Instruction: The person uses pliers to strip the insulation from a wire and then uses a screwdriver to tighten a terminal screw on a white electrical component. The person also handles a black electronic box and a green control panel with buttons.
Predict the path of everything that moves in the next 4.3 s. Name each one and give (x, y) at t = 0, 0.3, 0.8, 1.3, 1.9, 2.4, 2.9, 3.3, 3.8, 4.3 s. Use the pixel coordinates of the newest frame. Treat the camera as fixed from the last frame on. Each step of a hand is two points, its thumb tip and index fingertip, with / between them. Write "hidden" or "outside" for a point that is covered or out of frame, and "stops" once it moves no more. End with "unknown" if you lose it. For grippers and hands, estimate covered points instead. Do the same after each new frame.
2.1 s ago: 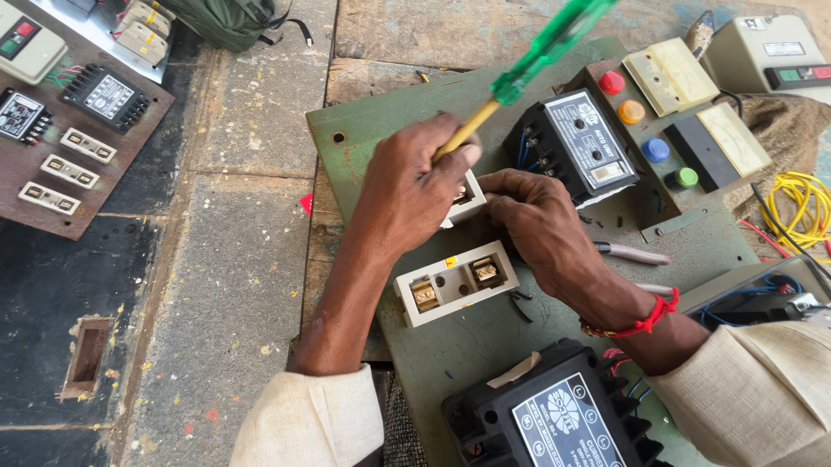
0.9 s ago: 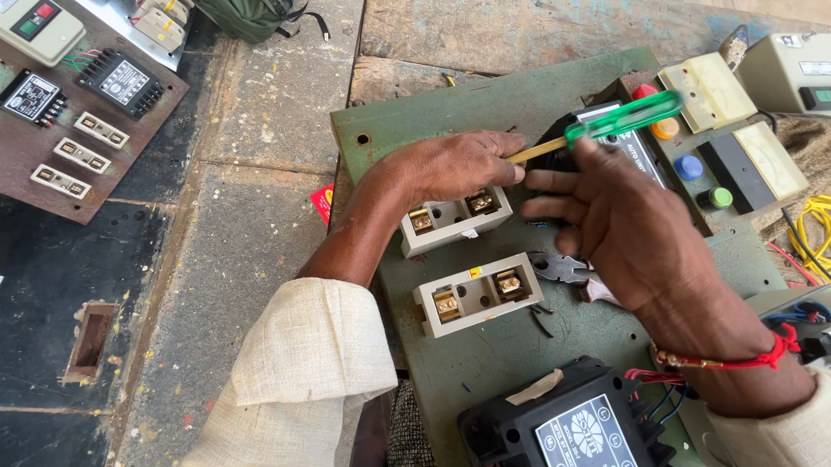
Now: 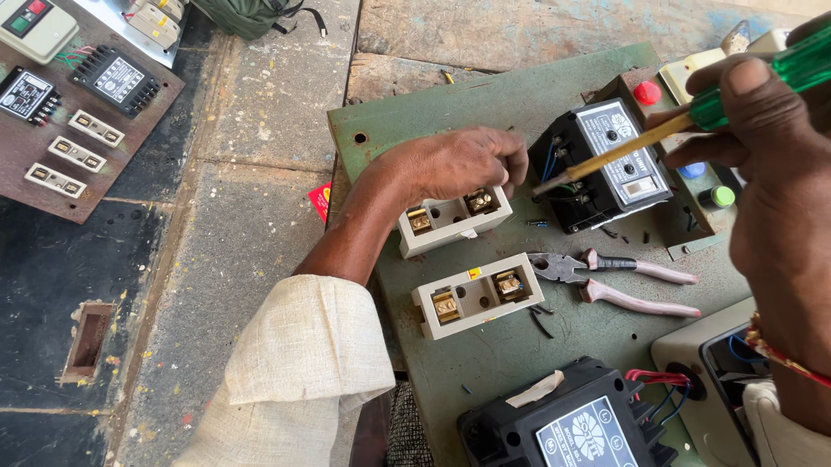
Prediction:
green-handled screwdriver: (701, 114) (731, 128) (686, 120) (629, 111) (603, 112) (602, 114) (599, 122) (614, 85) (596, 114) (597, 118)
left hand: (497, 185)/(510, 188) (501, 194)/(507, 205) (502, 189)/(507, 196) (525, 196)/(510, 194) (521, 194)/(510, 193) (521, 196)/(511, 195) (523, 196)/(513, 196) (528, 185)/(515, 191) (529, 183)/(510, 193) (526, 193)/(517, 189)
right hand: (746, 91)/(705, 97) (777, 91)/(729, 115) (731, 98)/(679, 110) (644, 87)/(701, 49) (609, 114)/(626, 61) (614, 118)/(634, 57) (616, 126)/(634, 84) (598, 92)/outside (612, 104)/outside (615, 86)/outside

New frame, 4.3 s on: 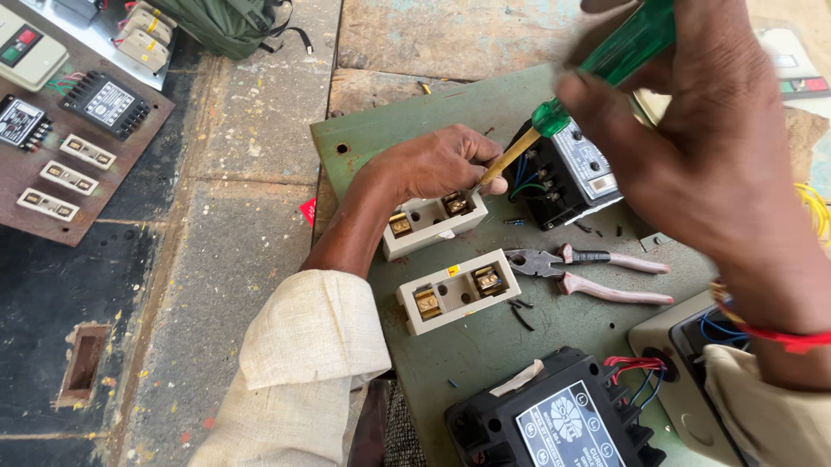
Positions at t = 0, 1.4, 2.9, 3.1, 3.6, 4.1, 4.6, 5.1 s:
green-handled screwdriver: (554, 115) (537, 139) (524, 112) (537, 103) (504, 91) (494, 89) stops
left hand: (506, 193)/(498, 189) (504, 191)/(482, 190) (500, 187)/(496, 181) (504, 176)/(493, 173) (499, 171)/(492, 174) stops
right hand: (569, 85)/outside (540, 108)/(595, 2) (542, 77)/(577, 39) (591, 96)/(588, 68) (643, 149)/(623, 135) unknown

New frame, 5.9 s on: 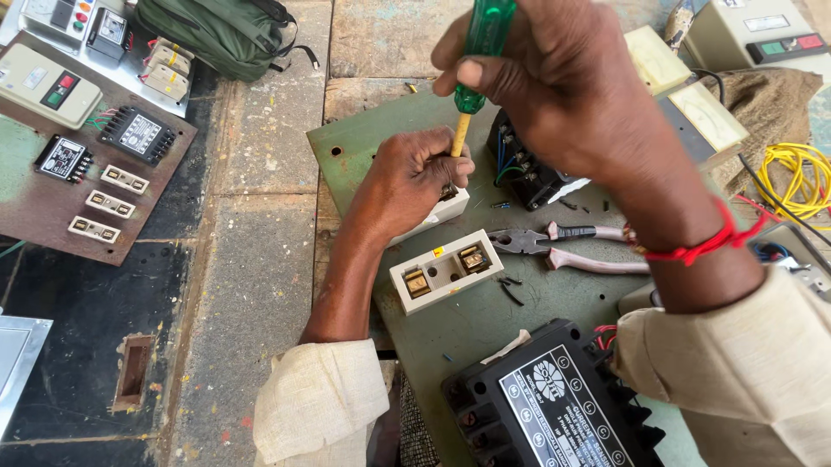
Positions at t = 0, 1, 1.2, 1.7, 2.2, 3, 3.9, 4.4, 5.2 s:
green-handled screwdriver: (470, 95) (484, 105) (481, 116) (478, 115) (478, 109) (473, 108) (467, 96) (470, 101) (472, 109)
right hand: (465, 61)/(467, 26) outside/(507, 65) outside/(510, 47) outside/(502, 40) outside/(506, 30) outside/(485, 33) (459, 24)/outside (451, 58)/outside (447, 77)/outside

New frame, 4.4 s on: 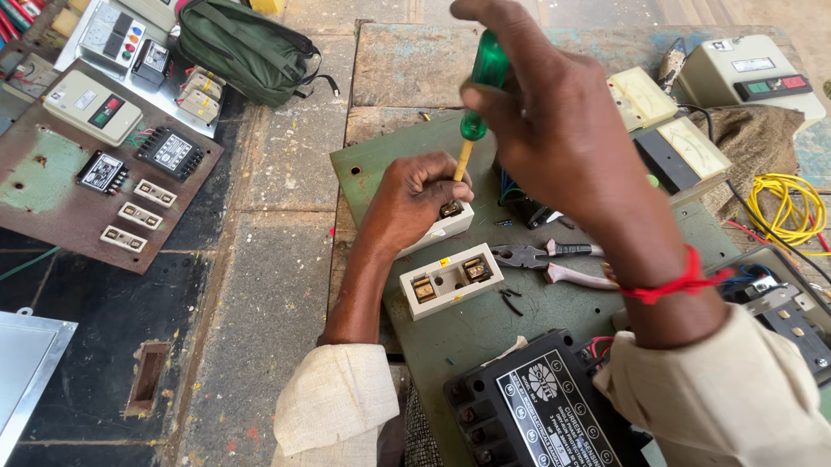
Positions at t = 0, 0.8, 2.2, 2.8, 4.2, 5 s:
right hand: (458, 88)/(463, 13) (454, 104)/(469, 37) (458, 101)/(482, 31) (464, 105)/(464, 32) (483, 9)/(480, 84) outside/(506, 68)

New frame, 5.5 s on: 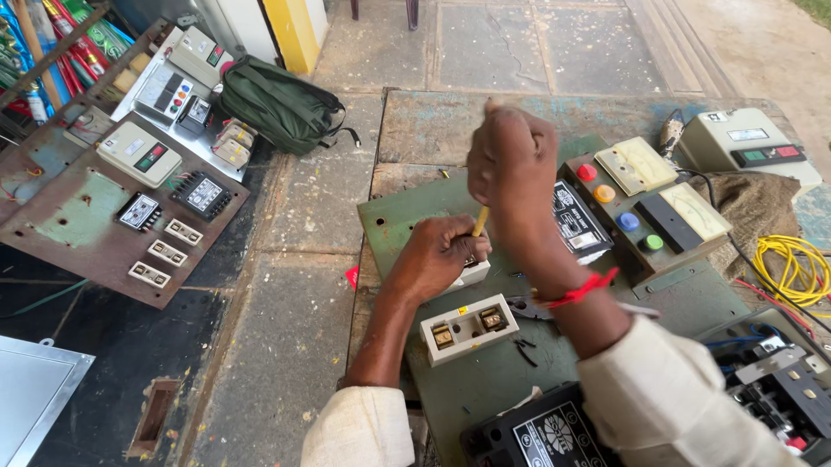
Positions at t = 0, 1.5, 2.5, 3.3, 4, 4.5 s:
green-handled screwdriver: (486, 208) (487, 211) (497, 206) (492, 210) (640, 187) (713, 289)
left hand: (484, 247)/(481, 249) (487, 245)/(483, 251) (495, 251)/(485, 244) (482, 245)/(479, 247) (470, 256)/(472, 250) (478, 252)/(489, 254)
right hand: (489, 112)/(494, 157) (506, 108)/(509, 162) (512, 110)/(504, 166) (495, 120)/(507, 168) (564, 196)/(606, 197) (657, 301)/(674, 271)

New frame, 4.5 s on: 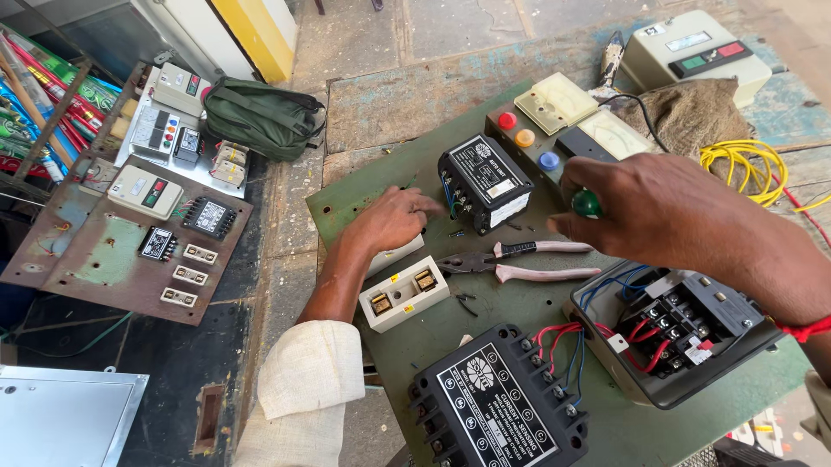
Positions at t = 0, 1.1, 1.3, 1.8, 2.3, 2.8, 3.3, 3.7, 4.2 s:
green-handled screwdriver: (586, 204) (639, 218) (626, 227) (622, 226) (665, 172) (715, 198) stops
pink-handled pliers: (499, 262) (499, 262) (499, 262) (499, 262) (499, 262) (499, 262) (516, 249) (532, 245) (544, 256)
left hand: (422, 214)/(438, 215) (426, 194)/(433, 192) (435, 222)/(449, 220) (444, 227)/(431, 191) (452, 227)/(458, 214) (474, 276)/(484, 242) (467, 238)/(473, 234) (429, 217)/(428, 213) (468, 240)/(468, 228)
right hand: (559, 227)/(579, 195) (607, 243)/(636, 218) (599, 248)/(621, 220) (599, 242)/(623, 224) (645, 184)/(652, 176) (582, 248)/(577, 215) (542, 273)/(524, 230) (571, 262)/(544, 221) (568, 272)/(551, 233)

